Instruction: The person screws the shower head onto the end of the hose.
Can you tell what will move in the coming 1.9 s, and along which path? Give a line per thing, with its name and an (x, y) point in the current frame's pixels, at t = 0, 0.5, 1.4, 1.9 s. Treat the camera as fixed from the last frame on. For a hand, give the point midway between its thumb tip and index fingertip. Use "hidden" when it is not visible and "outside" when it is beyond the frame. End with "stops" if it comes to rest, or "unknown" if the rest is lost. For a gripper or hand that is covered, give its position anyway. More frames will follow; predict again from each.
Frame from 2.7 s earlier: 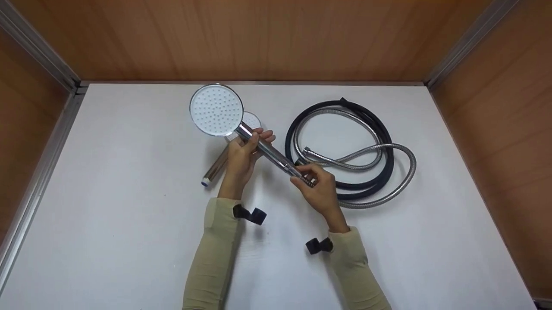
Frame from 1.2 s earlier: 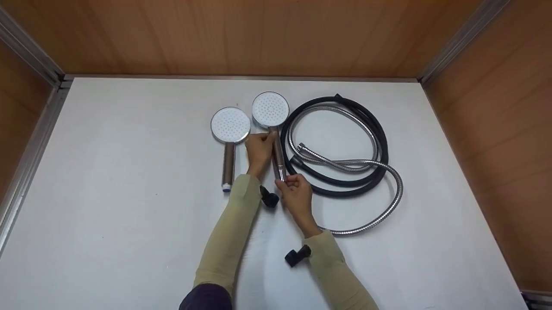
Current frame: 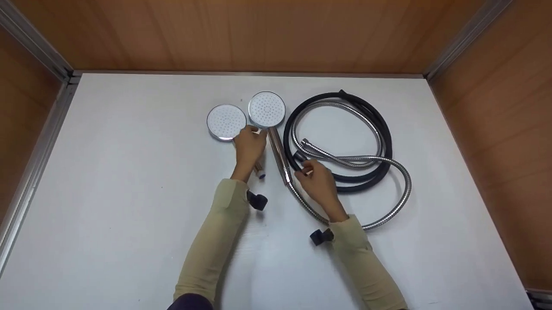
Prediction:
left hand: (257, 130) (233, 135) (233, 142) (238, 150)
right hand: (295, 169) (306, 155) (301, 162) (303, 161)

